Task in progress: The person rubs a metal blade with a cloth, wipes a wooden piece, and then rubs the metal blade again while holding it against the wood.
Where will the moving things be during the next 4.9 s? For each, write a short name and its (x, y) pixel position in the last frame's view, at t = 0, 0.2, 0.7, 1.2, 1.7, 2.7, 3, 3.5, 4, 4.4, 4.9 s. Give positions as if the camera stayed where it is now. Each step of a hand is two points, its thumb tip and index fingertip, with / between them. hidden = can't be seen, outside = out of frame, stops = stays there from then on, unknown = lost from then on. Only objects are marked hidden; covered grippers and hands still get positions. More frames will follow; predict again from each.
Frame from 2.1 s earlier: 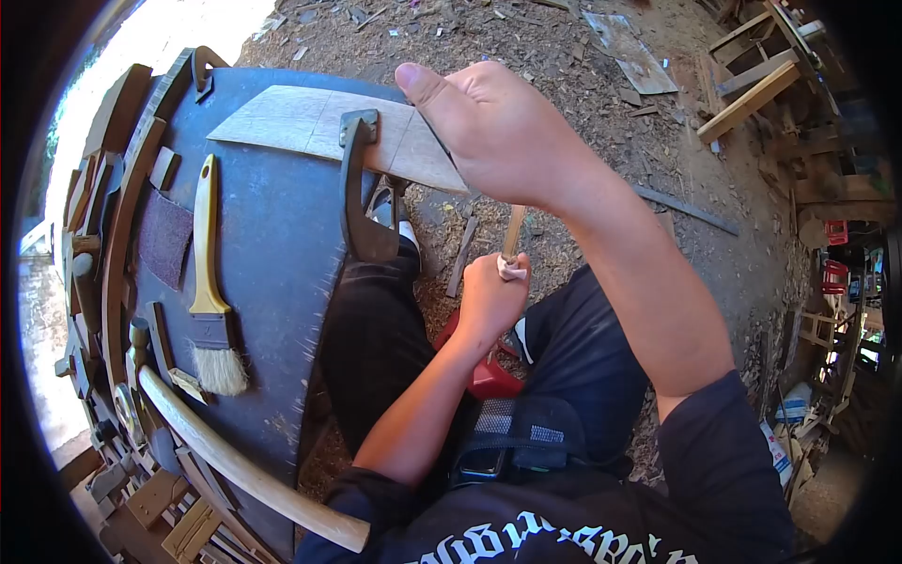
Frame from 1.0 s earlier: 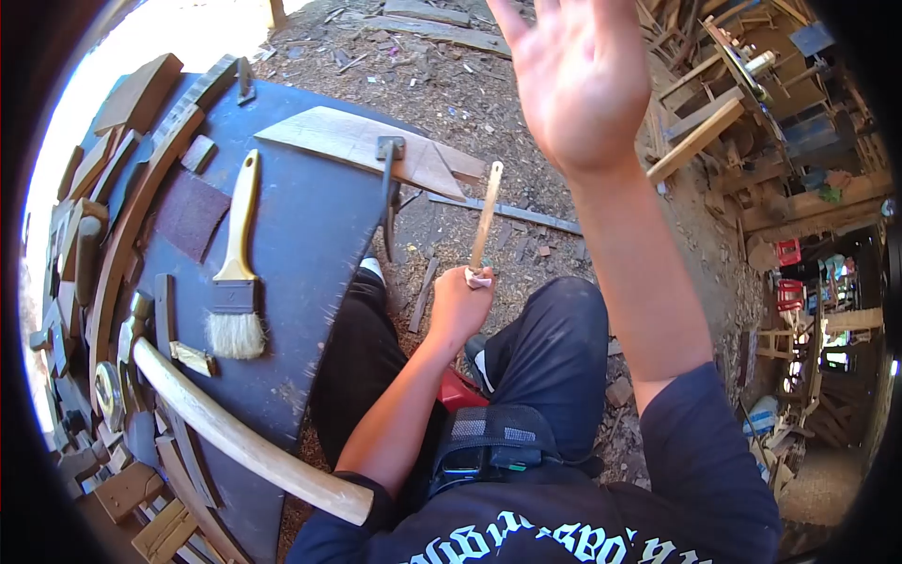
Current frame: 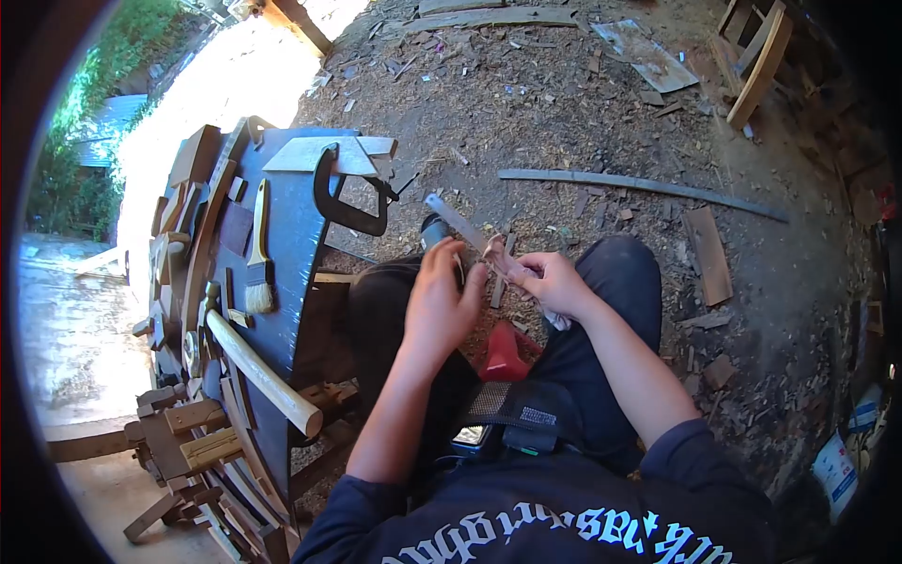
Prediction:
metal saw blade with cloth-wrapped handle: (493, 252) (513, 240) (399, 185) (364, 187) (349, 166) (353, 164) (395, 215) (345, 162) (375, 183) (366, 194) (350, 153)
left hand: (480, 267)/(457, 246) (436, 236)/(428, 221) (328, 153)/(323, 140) (330, 164)/(322, 137) (331, 169)/(328, 146) (328, 170)/(312, 160) (328, 174)/(318, 160) (329, 172)/(315, 155) (323, 170)/(308, 152) (327, 171)/(314, 152) (324, 168)/(314, 137)
right hand: (511, 277)/(508, 270) (519, 264)/(515, 259) (462, 258)/(438, 193) (426, 252)/(387, 198) (409, 214)/(371, 174) (405, 207)/(369, 160) (444, 279)/(407, 228) (393, 197)/(360, 151) (425, 239)/(390, 186) (411, 247)/(380, 191) (403, 193)/(372, 146)

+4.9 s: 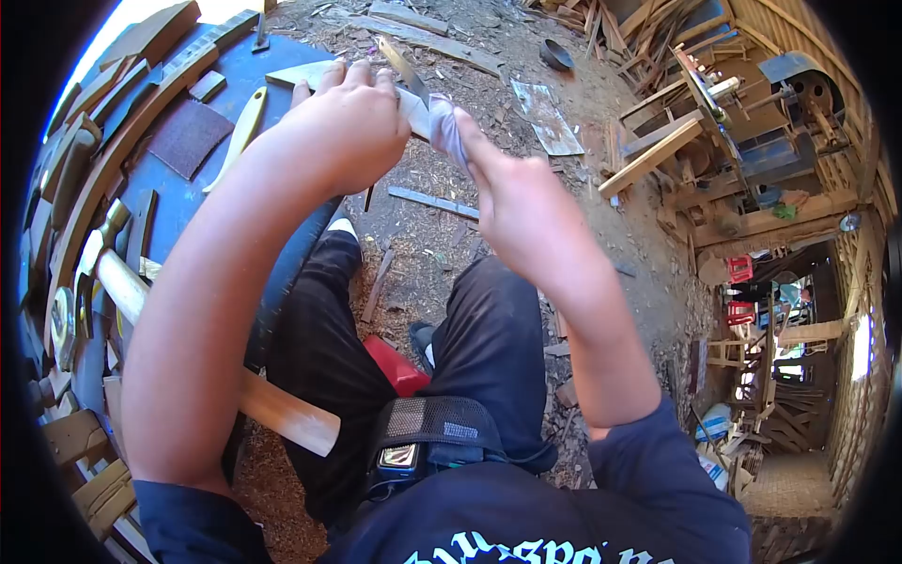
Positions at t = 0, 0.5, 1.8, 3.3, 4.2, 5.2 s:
metal saw blade with cloth-wrapped handle: (440, 114) (468, 175) (449, 138) (447, 149) (455, 193) (446, 154)
left hand: (390, 111)/(371, 73) (390, 111)/(365, 69) (375, 160)/(337, 138) (353, 181)/(344, 174) (371, 165)/(332, 181) (372, 191)/(360, 168)
right hand: (485, 177)/(467, 120) (504, 263)/(493, 181) (484, 203)/(473, 146) (490, 237)/(480, 174) (474, 267)/(484, 199) (478, 230)/(466, 172)

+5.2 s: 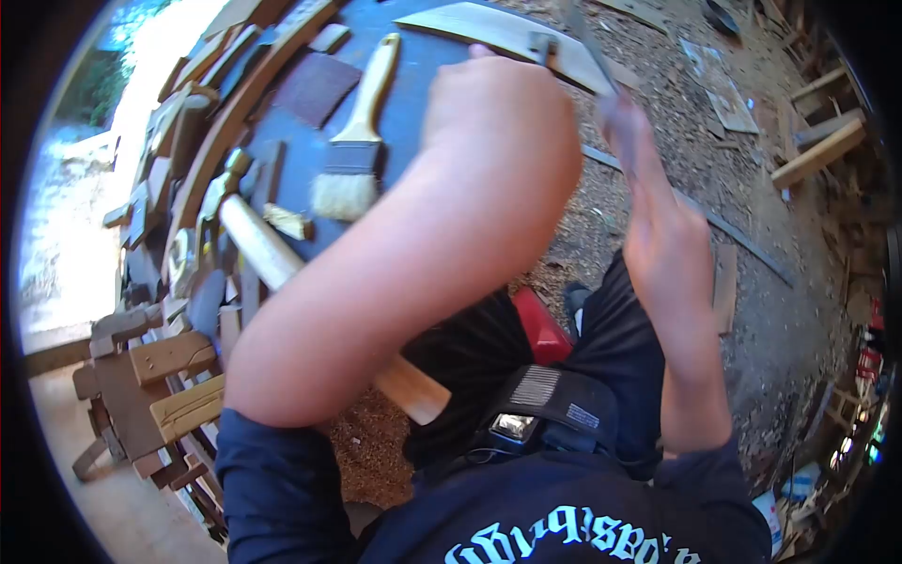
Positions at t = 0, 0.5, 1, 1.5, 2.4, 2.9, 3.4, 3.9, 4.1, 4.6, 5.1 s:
metal saw blade with cloth-wrapped handle: (619, 113) (641, 201) (624, 130) (618, 109) (633, 205) (625, 154) (615, 111) (640, 197) (629, 108) (651, 158) (609, 76)
left hand: (531, 148)/(518, 120) (527, 146)/(518, 96) (529, 118)/(496, 87) (532, 125)/(501, 87) (576, 133)/(523, 69) (552, 128)/(514, 74) (524, 129)/(494, 91) (514, 118)/(485, 113) (540, 122)/(494, 131) (532, 113)/(513, 127) (533, 125)/(517, 129)
right hand: (652, 209)/(642, 137) (648, 248)/(665, 182) (646, 213)/(650, 136) (650, 210)/(635, 121) (644, 254)/(645, 180) (639, 196)/(632, 126) (652, 225)/(650, 130) (659, 293)/(674, 204) (679, 229)/(666, 131) (684, 243)/(667, 150) (673, 174)/(649, 96)

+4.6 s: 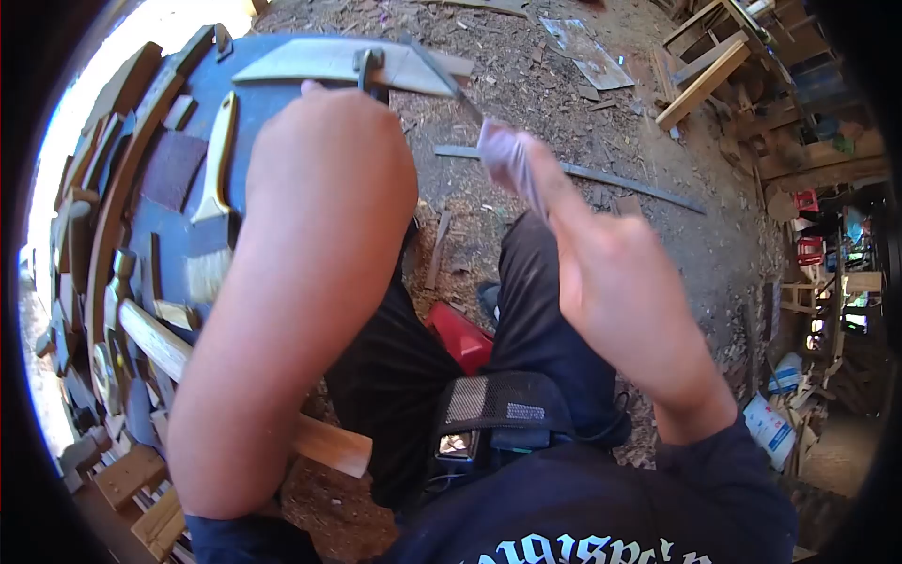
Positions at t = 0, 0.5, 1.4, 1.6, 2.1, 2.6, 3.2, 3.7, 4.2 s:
metal saw blade with cloth-wrapped handle: (496, 140) (434, 70) (472, 119) (463, 105) (452, 93) (470, 123) (448, 83) (472, 111) (461, 106)
left hand: (361, 135)/(347, 155) (367, 146)/(355, 155) (352, 143)/(333, 140) (348, 149)/(325, 137) (351, 147)/(338, 156) (351, 148)/(332, 147) (355, 156)/(330, 153) (358, 149)/(328, 148) (355, 156)/(330, 141)
right hand: (558, 214)/(510, 125) (527, 147)/(481, 76) (520, 194)/(488, 106) (543, 213)/(502, 100) (521, 196)/(489, 92) (543, 226)/(513, 128) (521, 184)/(489, 96) (548, 217)/(513, 121) (536, 209)/(493, 113)

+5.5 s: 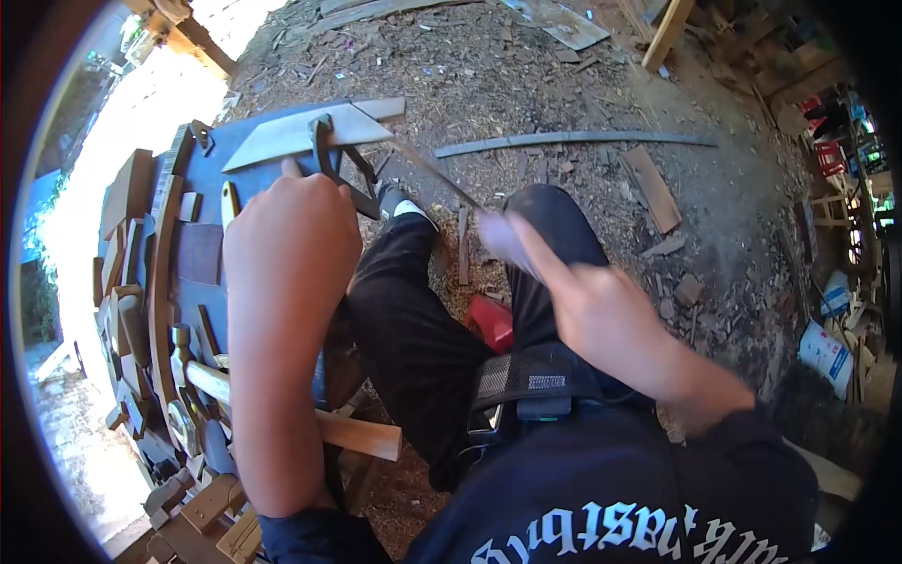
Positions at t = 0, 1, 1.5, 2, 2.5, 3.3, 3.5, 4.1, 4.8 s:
metal saw blade with cloth-wrapped handle: (492, 227) (551, 157) (544, 151) (537, 154) (536, 152) (431, 151) (443, 176) (381, 117) (391, 141)
left hand: (335, 182)/(311, 218) (461, 95)/(387, 121) (457, 115)/(384, 131) (451, 122)/(384, 142) outside (361, 133)/(328, 92) (353, 138)/(324, 95) (354, 136)/(326, 92) (358, 140)/(337, 94)
right hand: (569, 294)/(527, 224) (565, 183)/(560, 157) (558, 176)/(553, 149) (553, 180)/(548, 153) (556, 184)/(549, 158) (497, 190)/(468, 173) (503, 206)/(474, 192) (428, 138)/(444, 190) (428, 155)/(435, 182)

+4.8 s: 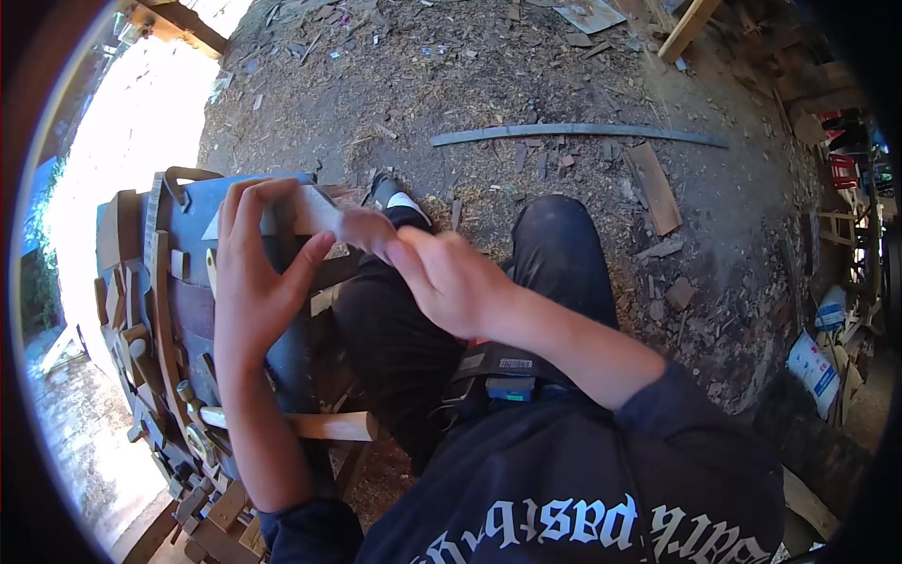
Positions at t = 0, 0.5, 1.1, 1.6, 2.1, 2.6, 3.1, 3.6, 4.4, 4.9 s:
metal saw blade with cloth-wrapped handle: (358, 226) (357, 222) (343, 211) (411, 259) (364, 230) (378, 223) (408, 267) (385, 247) (399, 259) (378, 250)
left hand: (322, 239)/(294, 190) (320, 236)/(280, 192) (324, 236)/(283, 198) (313, 234)/(274, 195) (324, 233)/(281, 195) (323, 233)/(282, 196) (316, 234)/(276, 196) (321, 233)/(276, 208) stops
right hand: (394, 248)/(405, 262) (394, 241)/(402, 257) (383, 237)/(397, 267) (427, 269)/(429, 298) (400, 259)/(406, 280) (411, 248)/(420, 267) (421, 278)/(419, 285) (409, 261)/(406, 269) (409, 275)/(400, 269) (400, 273)/(407, 267)

